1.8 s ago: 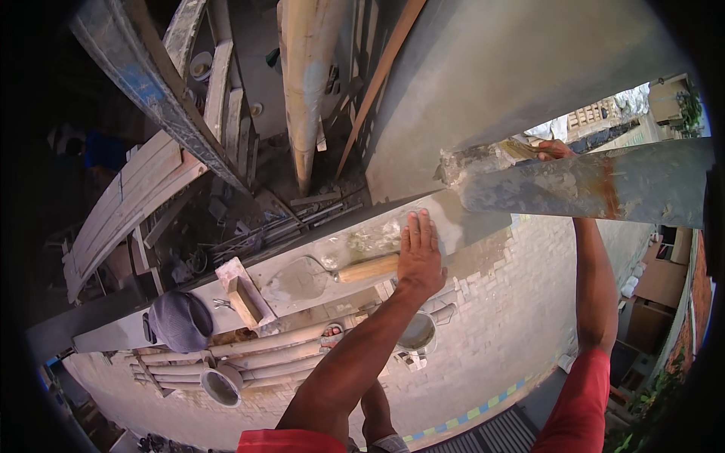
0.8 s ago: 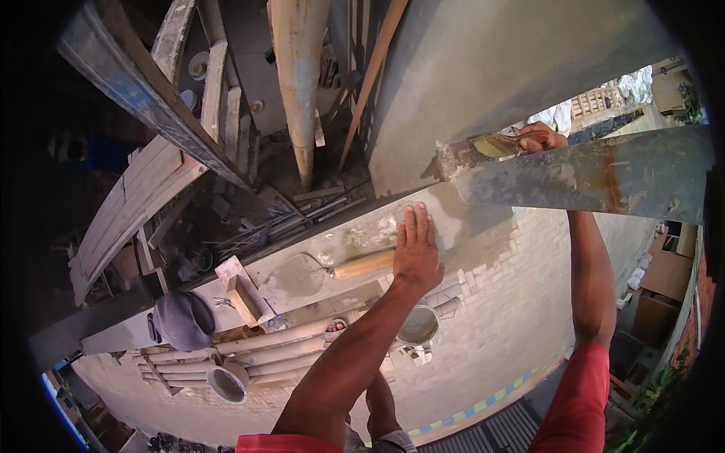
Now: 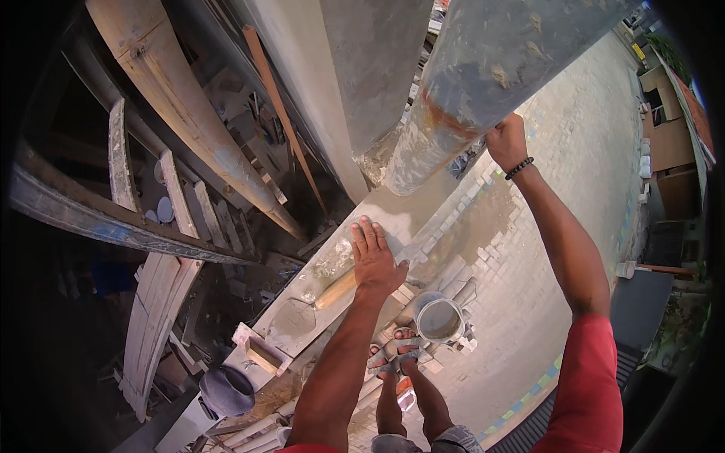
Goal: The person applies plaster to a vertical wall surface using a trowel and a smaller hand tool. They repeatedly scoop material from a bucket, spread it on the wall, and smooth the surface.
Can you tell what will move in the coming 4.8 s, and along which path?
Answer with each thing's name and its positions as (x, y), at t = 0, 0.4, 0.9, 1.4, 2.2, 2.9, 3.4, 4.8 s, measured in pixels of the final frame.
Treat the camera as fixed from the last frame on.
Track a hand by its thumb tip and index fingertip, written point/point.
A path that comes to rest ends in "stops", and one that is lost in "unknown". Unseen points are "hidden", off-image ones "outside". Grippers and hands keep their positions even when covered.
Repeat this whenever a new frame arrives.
paintbrush with red-tipped handle: (449, 129) (467, 131) (450, 114) (446, 162) (459, 106) (447, 101) (442, 127) (407, 241)
left hand: (405, 262)/(372, 224) (389, 271)/(361, 228) (386, 275)/(360, 230) stops
right hand: (474, 114)/(477, 107) (474, 121)/(474, 117) (449, 118)/(449, 110) (450, 142)/(451, 138) (468, 102)/(469, 99) (455, 91)/(457, 89) (445, 113)/(445, 112) (430, 254)/(422, 250)

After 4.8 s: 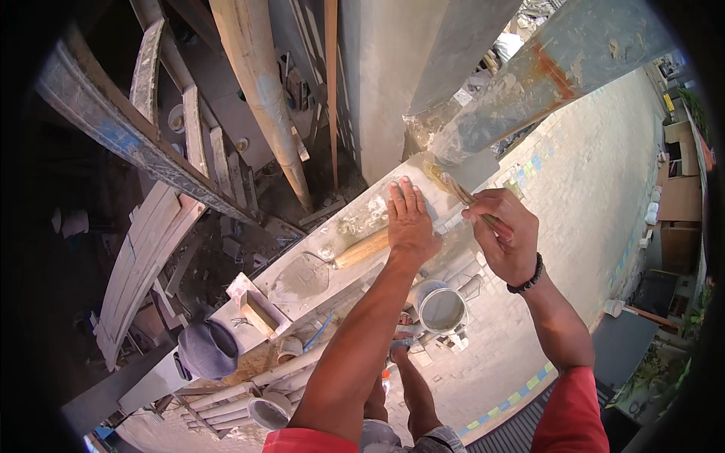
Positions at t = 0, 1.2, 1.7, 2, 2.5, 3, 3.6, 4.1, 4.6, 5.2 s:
paintbrush with red-tipped handle: (462, 195) (435, 95) (550, 173) (519, 135) (474, 90) (490, 83) (565, 224) (473, 368) (478, 385) (496, 388)
left hand: (437, 234)/(412, 187) (442, 209)/(430, 184) (437, 219)/(423, 187) (437, 221)/(424, 189) (435, 228)/(419, 190) (436, 231)/(417, 190) (426, 237)/(405, 188) (404, 237)/(385, 185) (393, 218)/(371, 176) (338, 378)/(328, 356)
right hand: (482, 214)/(478, 206) (449, 91)/(445, 90) (571, 171)/(572, 165) (565, 83)/(556, 77) (510, 78)/(502, 78) (524, 80)/(509, 81) (582, 230)/(578, 227) (478, 373)/(477, 369) (483, 391)/(484, 386) (502, 389)/(503, 384)

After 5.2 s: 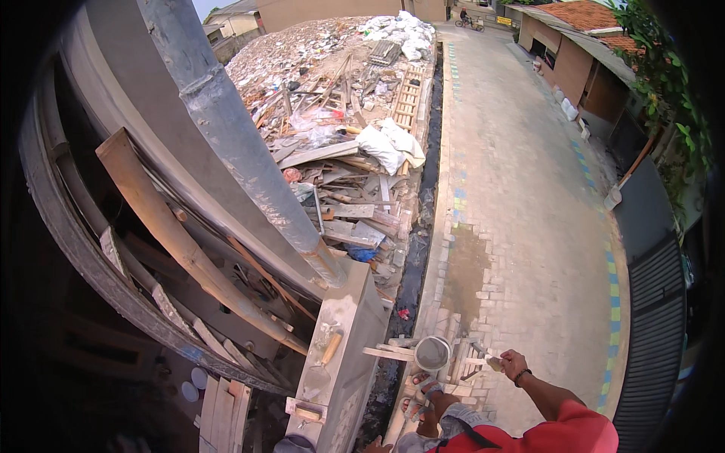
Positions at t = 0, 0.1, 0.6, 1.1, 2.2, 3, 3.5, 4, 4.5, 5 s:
paintbrush with red-tipped handle: (498, 364) (501, 366) (497, 360) (494, 333) (484, 334) (481, 333) (473, 338) (487, 327) (477, 357) (395, 323)
left hand: (384, 430)/(372, 422) (377, 436)/(366, 430) outside outside outside outside outside outside (430, 438)/(426, 435) (457, 397)/(457, 397)
right hand: (503, 361)/(502, 357) (506, 363)/(504, 359) (501, 355)/(500, 352) (496, 324)/(493, 319) (485, 325)/(485, 321) (484, 326)/(482, 321) (476, 331)/(475, 326) (490, 322)/(490, 316) (483, 354)/(485, 347) (402, 325)/(402, 317)

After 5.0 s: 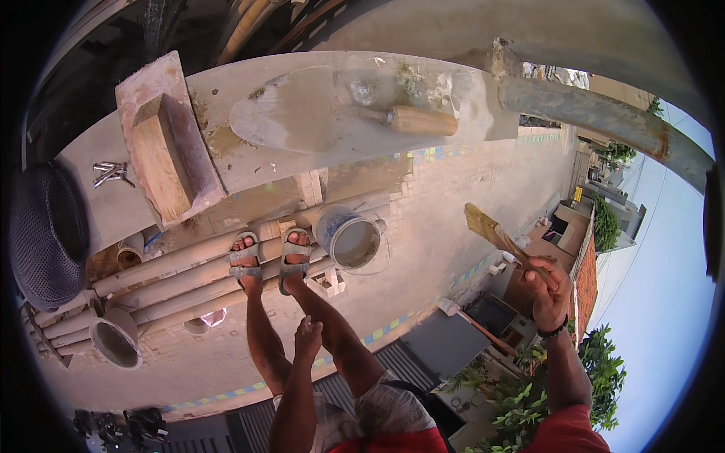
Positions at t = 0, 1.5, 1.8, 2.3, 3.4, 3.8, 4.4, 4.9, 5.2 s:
paintbrush with red-tipped handle: (504, 241) (532, 51) (528, 50) (380, 263) hidden hidden hidden hidden hidden
steel trowel with wooden handle: (368, 114) (368, 114) (368, 114) (368, 114) (439, 165) (512, 189) (536, 93) (530, 79) (534, 79)
left hand: (322, 320)/(311, 311) (319, 296)/(312, 286) (320, 293)/(313, 285) (322, 297)/(314, 288) (287, 311)/(277, 291) (343, 237)/(335, 190) (358, 49)/(340, 0) (361, 64)/(337, 9) (362, 67)/(334, 11)
right hand: (531, 273)/(531, 260) (550, 71)/(542, 59) (553, 76)/(551, 66) (393, 268)/(394, 263) (419, 211)/(430, 202) (478, 214)/(460, 215) (499, 93)/(485, 97) (497, 88)/(486, 91) (504, 92)/(493, 99)

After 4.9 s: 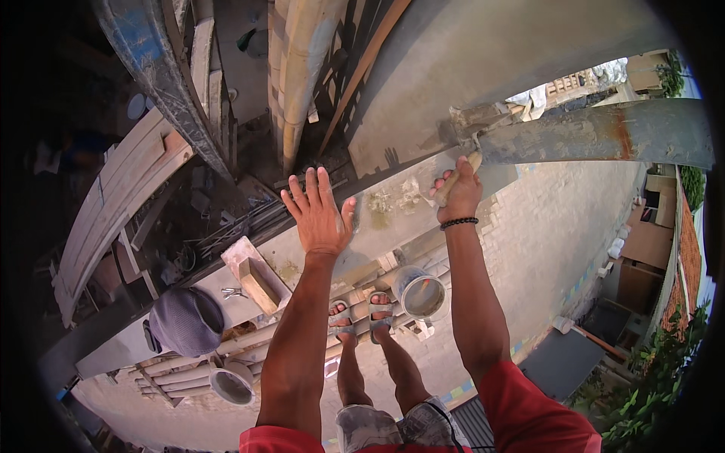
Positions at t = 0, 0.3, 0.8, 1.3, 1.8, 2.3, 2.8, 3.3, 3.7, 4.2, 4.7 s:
steel trowel with wooden handle: (476, 145) (478, 145) (476, 146) (498, 143) (505, 137) (491, 137) (477, 139) (483, 142) (487, 145) (501, 146) (492, 139)
right hand: (463, 159)/(458, 164) (468, 161)/(464, 169) (464, 160)/(460, 170) (464, 154)/(460, 163) (474, 156)/(471, 164) (473, 156)/(471, 167) (463, 159)/(461, 168) (468, 161)/(467, 172) (472, 165)/(469, 175) (476, 172)/(478, 173) (476, 160)/(472, 168)

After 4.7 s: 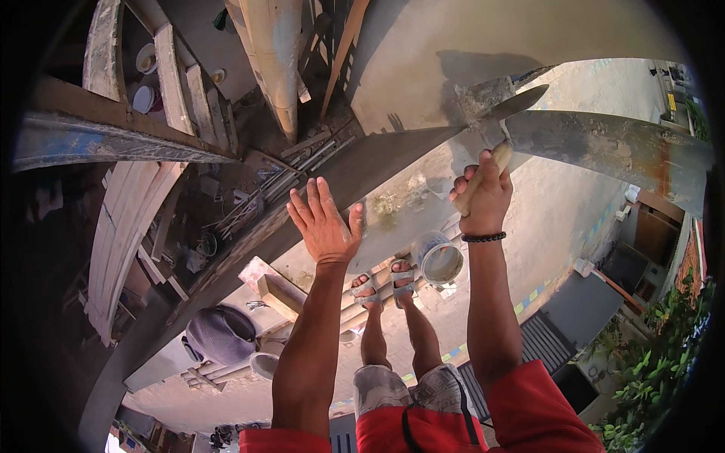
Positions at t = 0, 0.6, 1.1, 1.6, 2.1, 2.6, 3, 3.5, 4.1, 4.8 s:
steel trowel with wooden handle: (506, 135) (510, 127) (502, 125) (488, 123) (482, 127) (484, 123) (511, 124) (502, 117) (512, 134) (490, 141)
right hand: (487, 153)/(483, 160) (478, 145)/(476, 154) (481, 138)/(477, 149) (480, 138)/(477, 149) (471, 145)/(468, 155) (476, 137)/(471, 146) (473, 134)/(470, 145) (476, 127)/(470, 137) (482, 152)/(480, 161) (476, 156)/(476, 165)

